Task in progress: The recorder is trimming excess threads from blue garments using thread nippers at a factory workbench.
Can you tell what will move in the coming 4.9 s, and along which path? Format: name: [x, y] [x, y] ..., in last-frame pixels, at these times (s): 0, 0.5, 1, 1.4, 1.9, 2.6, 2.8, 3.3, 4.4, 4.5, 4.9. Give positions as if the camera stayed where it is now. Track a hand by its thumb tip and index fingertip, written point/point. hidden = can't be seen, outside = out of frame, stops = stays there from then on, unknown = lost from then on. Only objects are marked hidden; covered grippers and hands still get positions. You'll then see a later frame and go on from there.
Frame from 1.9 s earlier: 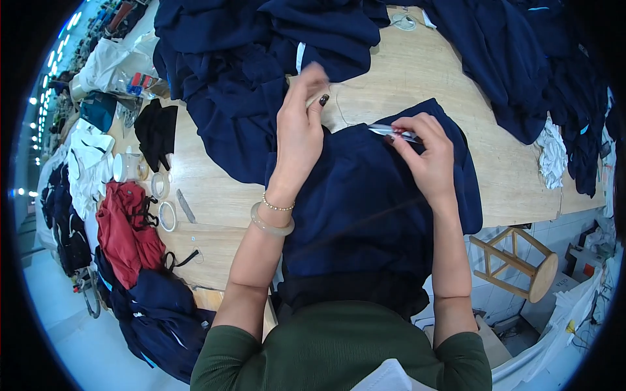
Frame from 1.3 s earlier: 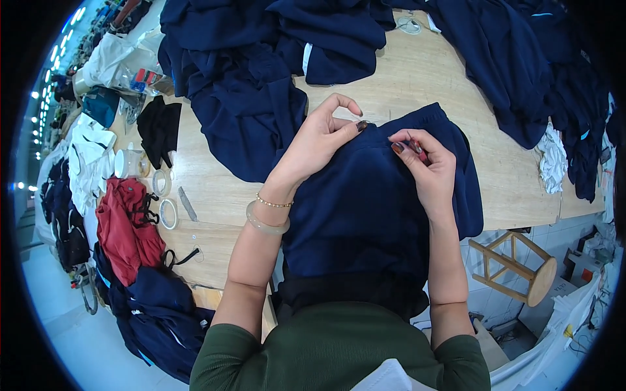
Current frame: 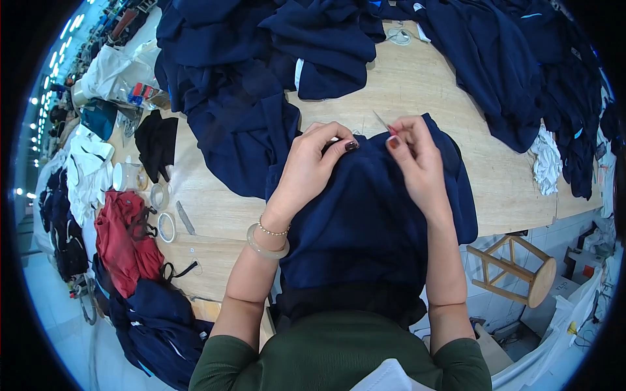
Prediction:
navy blue trousers: [370, 203] [368, 206] [368, 205] [370, 205] [375, 210] [374, 215] [375, 216] [375, 216] [370, 225] [370, 225] [371, 217]
red-handled thread nippers: [391, 129] [383, 156] [380, 155] [417, 140] [408, 140] [417, 173] [415, 172] [414, 171] [390, 198] [373, 201] [463, 148]
left hand: [349, 144]/[349, 142] [345, 139]/[346, 141] [344, 140]/[345, 142] [342, 130]/[339, 133] [381, 176]/[379, 111] [381, 167]/[362, 98] [383, 168]/[362, 96] [382, 166]/[362, 97] [366, 205]/[363, 121] [363, 204]/[362, 121] [367, 195]/[360, 115]
right hand: [382, 142]/[390, 132] [377, 161]/[385, 154] [374, 160]/[381, 154] [415, 142]/[412, 140] [414, 137]/[396, 142] [403, 178]/[420, 173] [403, 176]/[419, 172] [405, 176]/[419, 173] [382, 194]/[374, 172] [370, 193]/[360, 175] [441, 138]/[435, 133]

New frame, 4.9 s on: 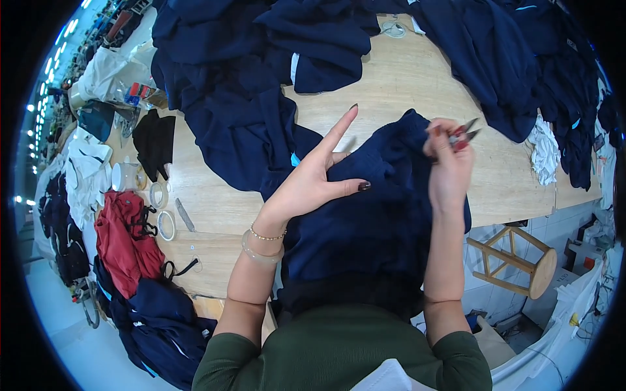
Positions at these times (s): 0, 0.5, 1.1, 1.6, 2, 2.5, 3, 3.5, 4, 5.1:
red-handled thread nippers: [459, 138] [406, 137] [379, 156] [379, 141] [405, 103] [394, 139] [366, 135] [366, 132] [390, 132] [394, 137]
left hand: [364, 186]/[356, 107] [353, 170]/[337, 106] [357, 171]/[340, 106] [355, 163]/[340, 129] [345, 153]/[345, 148] [329, 136]/[332, 135] [330, 132]/[338, 133] [330, 131]/[336, 131] [320, 123]/[326, 126] [343, 148]/[334, 127]
right hand: [436, 128]/[431, 124] [404, 144]/[407, 130] [377, 167]/[381, 144] [371, 153]/[373, 137] [407, 115]/[402, 97] [400, 140]/[397, 130] [371, 141]/[370, 126] [369, 137]/[368, 125] [373, 140]/[369, 125] [391, 149]/[400, 130]

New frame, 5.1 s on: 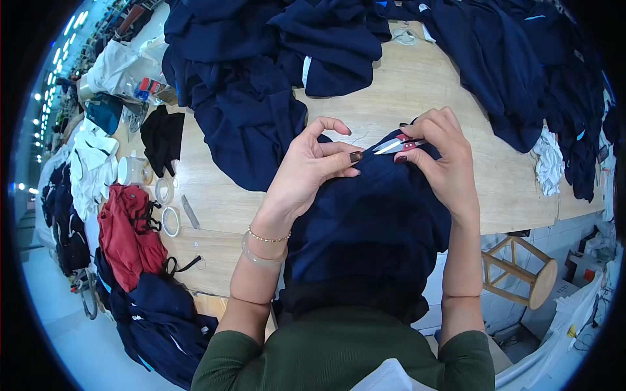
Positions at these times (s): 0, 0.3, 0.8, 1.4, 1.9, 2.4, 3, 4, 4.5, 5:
navy blue trousers: [370, 210] [370, 210] [372, 211] [369, 212] [368, 195] [364, 196] [365, 191] [365, 190] [365, 190] hidden
red-handled thread nippers: [403, 144] [399, 144] [451, 123] [484, 137] [465, 180] [428, 142] [435, 143] [430, 143] [431, 143] hidden
left hand: [353, 152]/[344, 132] [353, 152]/[345, 131] [357, 161]/[353, 136] [280, 167]/[279, 155] [266, 173]/[290, 154] [334, 163]/[344, 151] [336, 145]/[340, 145] [348, 159]/[340, 160] [348, 172]/[347, 166] [287, 136]/[280, 136]
right hand: [399, 155]/[409, 137] [395, 153]/[406, 139] [426, 118]/[429, 108] [475, 157]/[469, 154] [469, 166]/[453, 149] [408, 138]/[400, 131] stops

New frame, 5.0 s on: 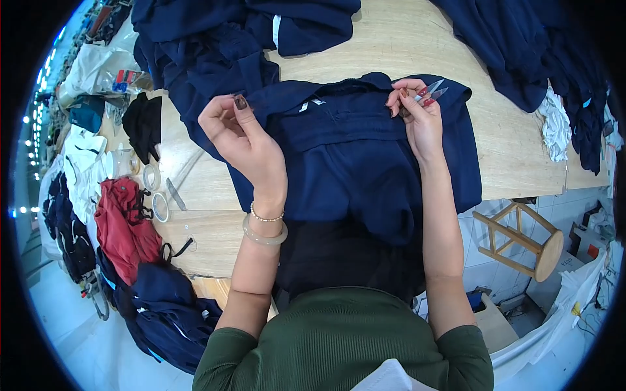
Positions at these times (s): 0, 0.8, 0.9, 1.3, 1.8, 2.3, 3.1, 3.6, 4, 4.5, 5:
red-handled thread nippers: hidden hidden hidden [428, 96] [407, 88] [386, 130] [377, 133] [379, 133] [376, 130] [377, 131] [415, 115]
left hand: [257, 98]/[250, 100] [263, 116]/[258, 114] [252, 108]/[246, 105] [337, 141]/[335, 133] [343, 131]/[342, 128] [339, 123]/[336, 122] [342, 123]/[339, 122] [342, 125]/[339, 123] [341, 123]/[339, 121] [335, 123]/[335, 123] [366, 169]/[362, 163]

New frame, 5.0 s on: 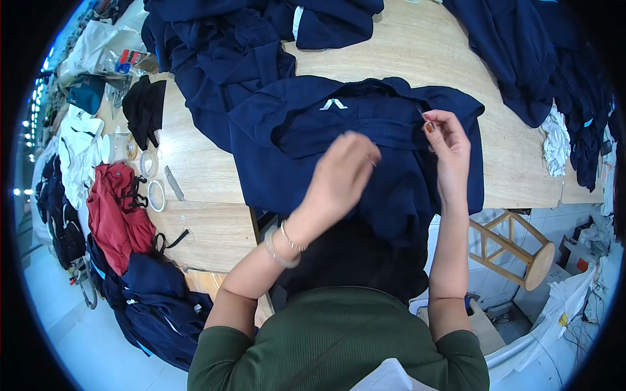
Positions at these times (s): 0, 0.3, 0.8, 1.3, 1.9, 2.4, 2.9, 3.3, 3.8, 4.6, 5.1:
red-handled thread nippers: [427, 120] [416, 121] stops
left hand: [376, 170]/[372, 164] [349, 112]/[344, 111] [336, 121]/[331, 118] [352, 135]/[345, 133] [376, 135]/[357, 126] [294, 116]/[287, 118] [326, 100]/[330, 104] [358, 117]/[358, 113] [362, 130]/[353, 117] [360, 136]/[353, 124] [350, 135]/[346, 130]
right hand: [423, 124]/[424, 116] [415, 124]/[413, 118] [413, 125]/[412, 120] [412, 124]/[410, 118] stops

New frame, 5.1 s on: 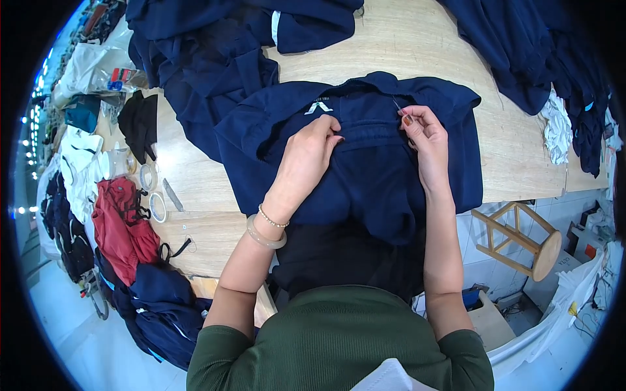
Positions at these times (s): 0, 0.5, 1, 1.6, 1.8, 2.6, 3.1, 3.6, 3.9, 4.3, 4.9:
red-handled thread nippers: [403, 113] [393, 122] [377, 123] [379, 122] [376, 121] [372, 118] [391, 106] [397, 113] [392, 114] [389, 117] [374, 115]
left hand: [338, 136]/[334, 132] [332, 125]/[331, 126] [331, 116]/[331, 120] [334, 113]/[332, 116] [335, 112]/[332, 114] [334, 108]/[332, 111] [323, 110]/[325, 111] [344, 103]/[349, 102] [343, 109]/[347, 104] [346, 102]/[350, 105] [345, 106]/[349, 109]
right hand: [404, 115]/[399, 110] [388, 128]/[396, 120] [375, 129]/[382, 121] [377, 125]/[384, 118] [373, 125]/[380, 118] [369, 121]/[377, 116] [388, 112]/[393, 105] [395, 118]/[399, 109] [391, 119]/[397, 110] [387, 120]/[393, 113] [375, 117]/[379, 110]

